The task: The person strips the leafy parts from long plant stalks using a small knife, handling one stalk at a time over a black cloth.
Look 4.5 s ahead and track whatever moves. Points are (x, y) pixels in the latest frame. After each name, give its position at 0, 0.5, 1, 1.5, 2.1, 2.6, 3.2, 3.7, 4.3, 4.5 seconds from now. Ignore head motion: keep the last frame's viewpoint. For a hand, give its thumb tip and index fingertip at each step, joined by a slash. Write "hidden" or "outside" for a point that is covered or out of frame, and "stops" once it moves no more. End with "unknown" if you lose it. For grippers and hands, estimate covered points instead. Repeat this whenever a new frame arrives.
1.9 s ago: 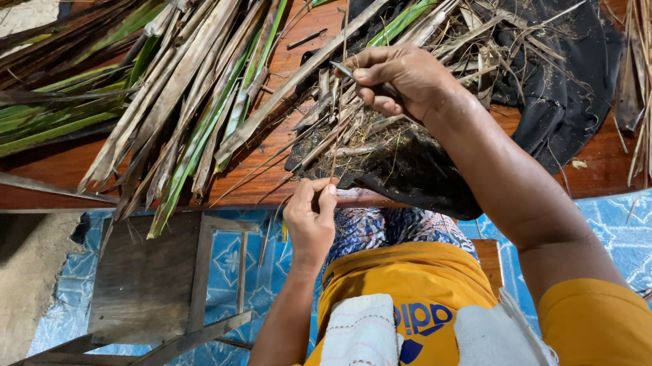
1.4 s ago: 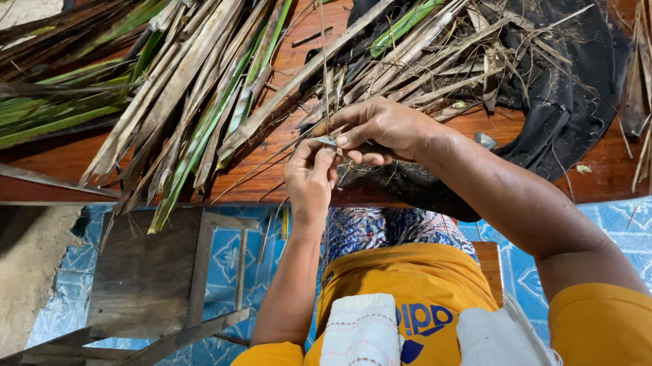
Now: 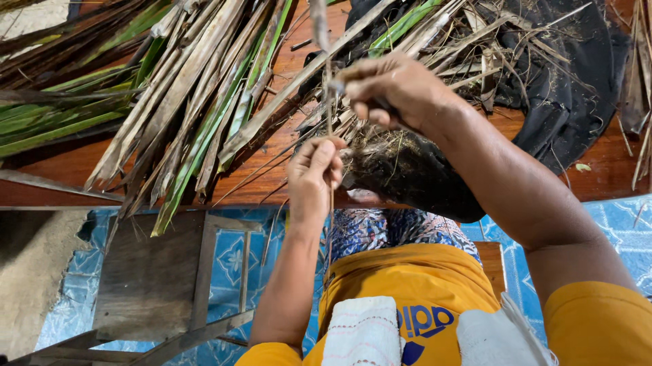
small knife: (342, 88) (339, 109) (342, 96) (339, 103) (370, 38) (330, 114) (345, 94) (356, 55) (328, 116) (343, 83)
thin palm leaf stalk: (329, 102) (339, 98) (343, 103) (330, 106) (347, 110) (336, 97) (333, 107) (347, 115) (335, 101) (337, 113)
left hand: (332, 147)/(342, 149) (334, 149)/(345, 150) (339, 149)/(351, 147) (333, 146)/(336, 142) (337, 167)/(344, 164) (325, 150)/(329, 151) (328, 164)/(337, 161) (339, 174)/(347, 170) (326, 162)/(336, 161) (329, 173)/(337, 170)
right hand: (350, 93)/(336, 93) (347, 108)/(338, 115) (353, 96)/(342, 100) (348, 106)/(330, 103) (381, 41)/(368, 44) (343, 120)/(329, 121) (351, 93)/(335, 92) (369, 60)/(355, 55) (340, 116)/(325, 115) (353, 83)/(344, 89)

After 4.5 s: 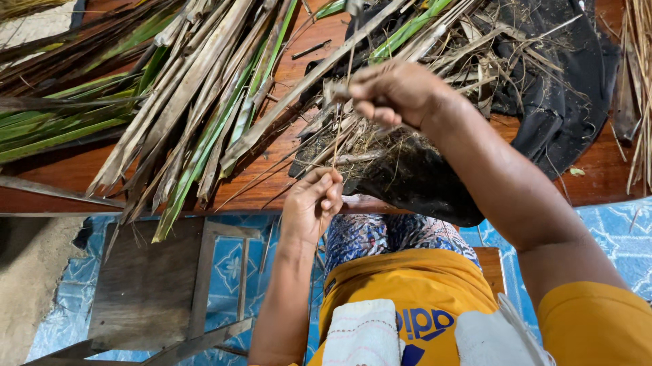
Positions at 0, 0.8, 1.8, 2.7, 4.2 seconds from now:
small knife: (344, 91) (335, 116) (357, 55) (360, 45) (348, 96)
thin palm leaf stalk: (339, 120) (338, 105) (338, 123) (340, 119) (327, 103)
left hand: (331, 179)/(339, 177) (327, 173)/(336, 169) (323, 178)/(332, 177) (331, 189)/(341, 187) (330, 138)/(336, 131)
right hand: (355, 91)/(345, 97) (343, 114)/(333, 122) (363, 59)/(356, 62) (369, 53)/(356, 53) (357, 98)/(347, 89)

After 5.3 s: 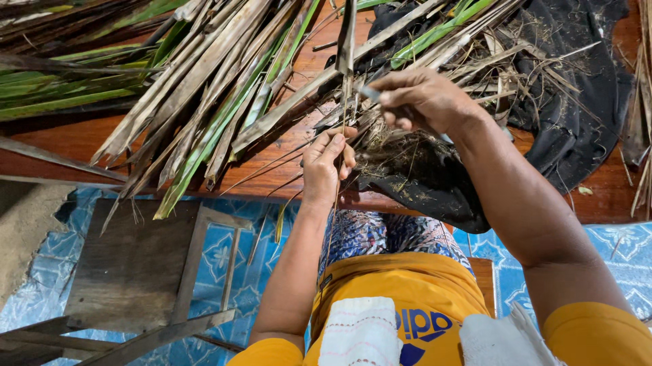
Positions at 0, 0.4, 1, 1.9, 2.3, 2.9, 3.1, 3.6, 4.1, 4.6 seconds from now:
small knife: (373, 95) (376, 90) (429, 39) (396, 59) (371, 93) (369, 95) (388, 67) (370, 97) (354, 126) (403, 52)
thin palm leaf stalk: (345, 102) (360, 105) (390, 116) (359, 103) (349, 98) (366, 106) (374, 109) (387, 114) (362, 101) (381, 113)
left hand: (343, 136)/(356, 135) (352, 139)/(365, 138) (370, 150)/(380, 145) (352, 141)/(364, 138) (344, 137)/(356, 140) (354, 142)/(366, 145) (360, 145)/(372, 151) (362, 149)/(373, 153) (353, 142)/(363, 144) (363, 148)/(373, 154)
right hand: (382, 100)/(366, 97) (387, 96)/(370, 77) (446, 50)/(438, 32) (403, 65)/(392, 53) (380, 98)/(362, 95) (381, 100)/(367, 98) (401, 75)/(388, 73) (477, 21)/(467, 16) (366, 127)/(354, 126) (413, 60)/(402, 63)

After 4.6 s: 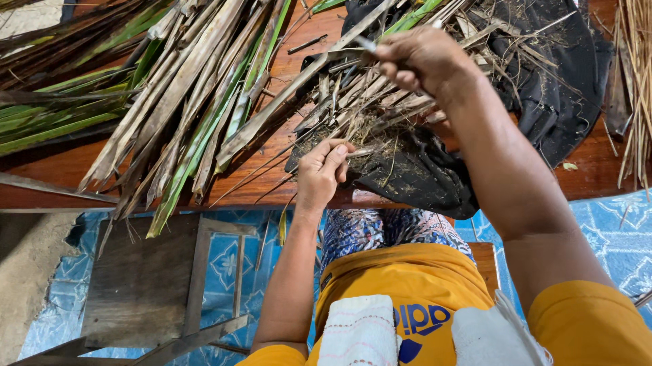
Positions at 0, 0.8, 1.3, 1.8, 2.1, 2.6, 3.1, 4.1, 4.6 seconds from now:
small knife: (371, 47) (441, 0) (343, 102) (339, 100) (350, 84) (350, 94) stops
thin palm leaf stalk: (357, 110) (370, 112) (334, 92) (338, 96) (345, 104) (347, 113) stops
left hand: (343, 147)/(354, 151) (349, 148)/(360, 155) (329, 140)/(341, 139) (332, 141)/(344, 141) (338, 144)/(349, 145) (347, 147)/(351, 149) stops
right hand: (381, 54)/(371, 58) outside (353, 102)/(341, 101) (348, 100)/(337, 97) (356, 88)/(348, 84) (356, 100)/(349, 96) stops

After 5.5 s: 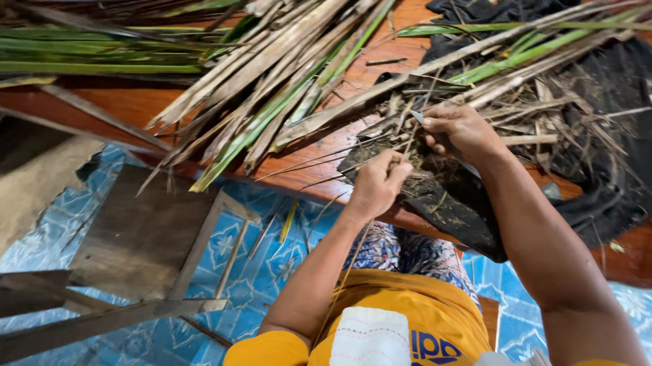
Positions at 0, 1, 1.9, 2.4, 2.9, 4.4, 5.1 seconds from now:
small knife: (420, 118) (402, 137) (396, 142) (508, 22) (399, 132) hidden (438, 90)
thin palm leaf stalk: (413, 135) (409, 121) (411, 110) (424, 125) (408, 119) (421, 134) (413, 133)
left hand: (408, 166)/(409, 167) (396, 156)/(405, 158) (392, 158)/(396, 167) (395, 159)/(403, 166) (392, 157)/(404, 165) (393, 167)/(401, 172) (391, 171)/(403, 180)
right hand: (424, 124)/(420, 118) (411, 137)/(395, 135) (403, 139)/(392, 149) (506, 27)/(491, 33) (405, 130)/(402, 138) (440, 77)/(435, 83) (441, 87)/(447, 103)

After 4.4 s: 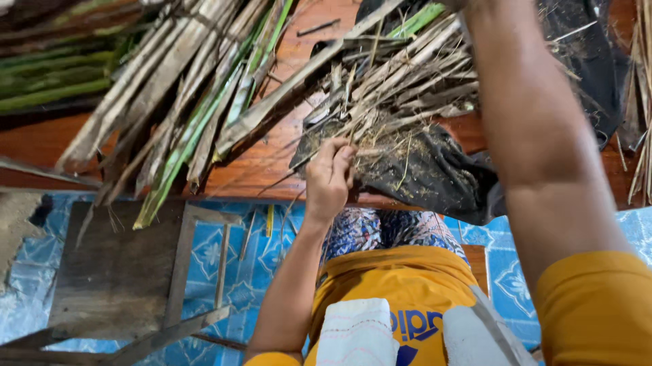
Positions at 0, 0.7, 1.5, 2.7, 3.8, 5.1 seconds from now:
small knife: hidden (367, 56) (339, 119) (401, 10) (386, 0) (359, 30)
thin palm leaf stalk: (365, 107) (353, 110) (342, 101) (354, 136) (312, 139) (334, 127)
left hand: (345, 149)/(354, 152) (342, 156)/(357, 162) (333, 172)/(343, 176) (342, 192)/(352, 201) (311, 197)/(318, 202) (327, 189)/(335, 191)
right hand: (369, 38)/(366, 46) (370, 52)/(381, 69) (345, 118)/(338, 124) (409, 0)/(400, 5) (386, 8)/(376, 16) (360, 40)/(340, 45)

